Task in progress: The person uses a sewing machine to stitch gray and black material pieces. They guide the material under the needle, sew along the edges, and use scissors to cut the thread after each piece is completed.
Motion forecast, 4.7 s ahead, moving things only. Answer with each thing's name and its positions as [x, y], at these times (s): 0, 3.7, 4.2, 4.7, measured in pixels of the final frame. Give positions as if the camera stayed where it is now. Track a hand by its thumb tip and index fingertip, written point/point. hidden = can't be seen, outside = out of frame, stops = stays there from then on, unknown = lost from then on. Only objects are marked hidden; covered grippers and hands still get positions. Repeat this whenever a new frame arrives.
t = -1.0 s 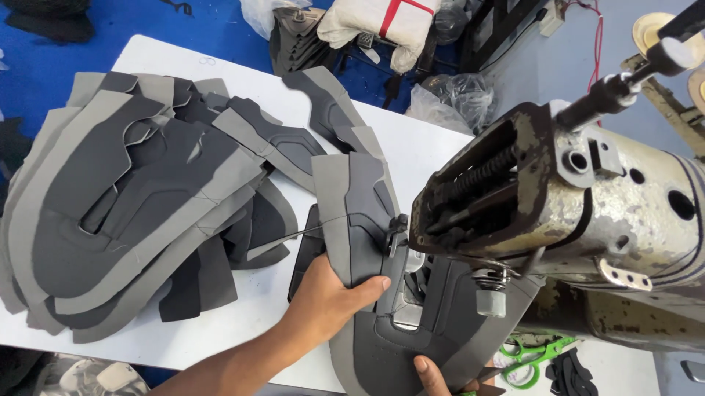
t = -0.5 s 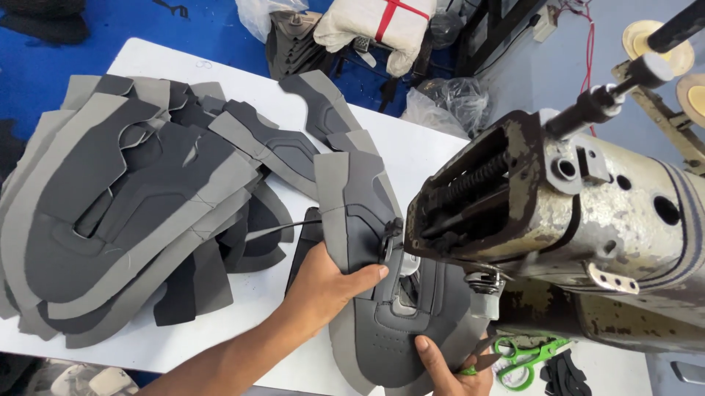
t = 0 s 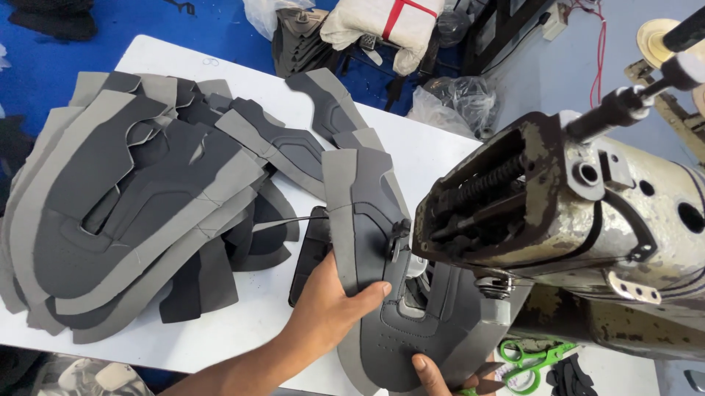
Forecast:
gray and black shoe upper: [289, 148] [275, 195] [249, 199] [309, 146]
green thread snips: [479, 385] hidden [282, 254] [313, 365]
left hand: [385, 289]/[376, 257] [293, 228]/[285, 188] [271, 254]/[265, 212] [261, 189]/[258, 145]

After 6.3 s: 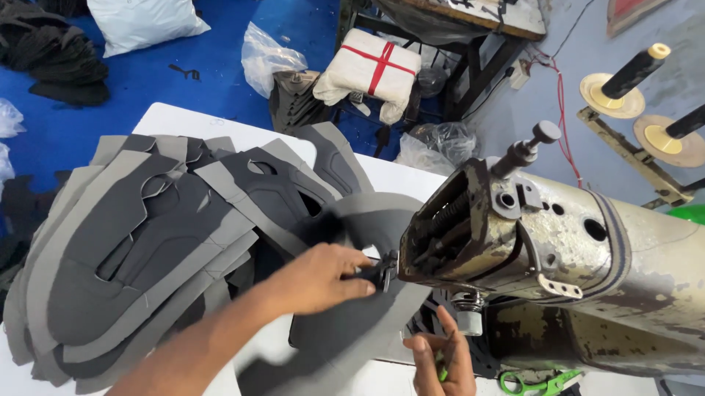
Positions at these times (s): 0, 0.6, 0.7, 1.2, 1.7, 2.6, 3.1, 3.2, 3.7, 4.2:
gray and black shoe upper: [358, 291] [374, 276] [376, 276] [378, 278] [383, 270] [376, 288] [371, 280] [371, 280] [371, 270] [382, 229]
green thread snips: [443, 366] [443, 378] [448, 375] [460, 365] [461, 338] [443, 335] [442, 301] [441, 303] [440, 320] hidden
left hand: [371, 292]/[366, 274] [381, 302]/[371, 303] [381, 307]/[372, 299] [366, 334]/[365, 294] [368, 300]/[367, 263] [365, 308]/[359, 254] [363, 278]/[367, 229] [362, 272]/[374, 226] [372, 250]/[404, 227] [359, 242]/[360, 220]
right hand: [421, 342]/[444, 317] [413, 364]/[436, 328] [418, 361]/[433, 344] [428, 356]/[443, 336] [428, 325]/[439, 316] [412, 321]/[422, 303] [421, 314]/[412, 284] [418, 312]/[408, 285] [419, 301]/[422, 293] [432, 310]/[438, 314]

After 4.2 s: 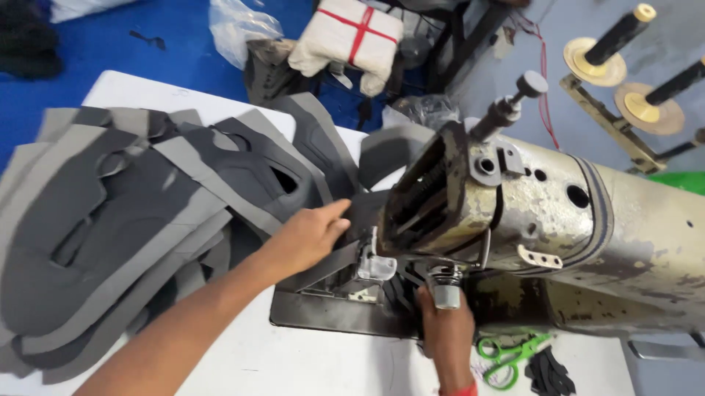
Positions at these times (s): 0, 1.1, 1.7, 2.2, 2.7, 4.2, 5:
gray and black shoe upper: [369, 209] [319, 236] stops
gray and black shoe upper: [94, 231] [95, 259] [398, 379] [355, 363] [313, 377] [315, 365] [322, 355]
green thread snips: hidden [454, 320] [462, 363] outside [402, 367] [383, 349] [374, 353]
black fabric strip: hidden [417, 313] [410, 353] [403, 390] [349, 382] [337, 363] [330, 382]
left hand: [346, 224]/[347, 202] [84, 218]/[30, 198] outside/[322, 372] [318, 379]/[326, 351] outside/[307, 372] outside/[310, 369] outside/[314, 353]
right hand: [422, 292]/[428, 295] [443, 291]/[439, 290] unknown

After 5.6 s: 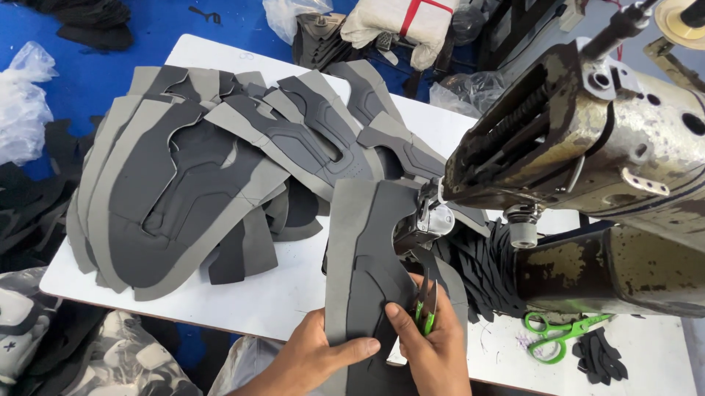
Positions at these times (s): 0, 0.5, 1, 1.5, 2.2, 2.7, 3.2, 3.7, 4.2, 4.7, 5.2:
gray and black shoe upper: [380, 303] [380, 306] [396, 309] [412, 309] [396, 304] [384, 308] [387, 307] [446, 315] [379, 297] [363, 252] [358, 229]
green thread snips: [425, 310] [422, 310] [479, 352] [496, 360] [510, 348] [453, 313] [447, 324] [481, 363] [439, 318] [417, 285] [413, 261]
black fabric strip: [383, 333] [382, 337] [395, 320] [397, 318] [393, 316] [400, 341] [389, 338] [375, 326] [362, 315] [347, 271] [344, 242]
left hand: [370, 343]/[370, 324] [374, 351]/[370, 323] [379, 345]/[376, 323] [383, 346]/[377, 318] [376, 345]/[370, 317] [382, 367]/[380, 335] [369, 361]/[368, 344] [428, 333]/[418, 313] [411, 282]/[407, 271] [395, 240]/[410, 226] [393, 220]/[389, 217]
right hand: [388, 305]/[402, 278] [390, 311]/[401, 282] [464, 348]/[464, 349] [461, 350]/[472, 321] [477, 333]/[487, 318] [411, 316]/[416, 284] [399, 320]/[406, 305] [437, 340]/[445, 335] [401, 309]/[404, 304] [383, 271]/[384, 271] [384, 242]/[387, 250]

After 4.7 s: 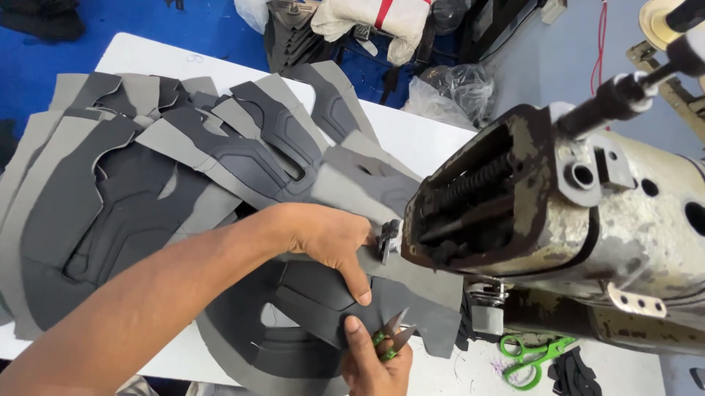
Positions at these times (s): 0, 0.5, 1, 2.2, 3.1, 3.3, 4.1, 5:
gray and black shoe upper: [369, 181] [369, 181] [369, 181] [369, 181] [332, 165] [291, 181] [232, 159] [280, 119]
gray and black shoe upper: [325, 308] [319, 284] [328, 301] [380, 293] hidden hidden [403, 327] [403, 307]
green thread snips: [389, 339] [384, 315] [410, 302] [498, 344] hidden hidden [361, 330] [498, 393]
black fabric strip: [312, 315] [308, 284] [330, 305] [375, 289] [399, 305] [399, 305] hidden [394, 304]
left hand: [362, 302]/[383, 273] [360, 276]/[358, 265] [364, 279]/[375, 261] [369, 260]/[371, 245] [335, 242]/[340, 263] [332, 237]/[318, 194] [283, 257]/[239, 231] [386, 311]/[378, 304]
right hand: [351, 322]/[353, 319] [352, 292]/[355, 300] [376, 291]/[379, 299] [471, 326]/[490, 321] unknown

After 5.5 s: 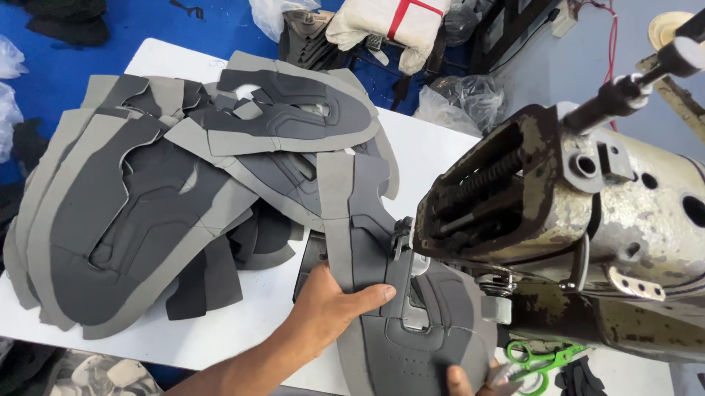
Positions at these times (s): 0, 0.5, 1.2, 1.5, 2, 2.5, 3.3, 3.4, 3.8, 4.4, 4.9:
gray and black shoe upper: [397, 295] [402, 287] [405, 286] [402, 285] [403, 287] [405, 269] [400, 260] [400, 265] [396, 271] [381, 276] [379, 277]
green thread snips: [499, 388] [494, 386] [489, 384] [477, 374] [480, 385] [488, 367] [472, 362] [462, 370] [466, 372] hidden hidden
black fabric strip: [397, 286] [398, 282] [401, 277] [399, 280] [397, 281] [401, 264] hidden hidden hidden hidden hidden
left hand: [388, 294]/[385, 281] [390, 286]/[387, 270] [385, 287]/[382, 255] [384, 289]/[379, 259] [381, 290]/[375, 256] [392, 272]/[380, 232] [377, 259]/[371, 232] [380, 257]/[364, 212] [376, 208]/[350, 139] [378, 270]/[383, 249] [382, 264]/[390, 250]

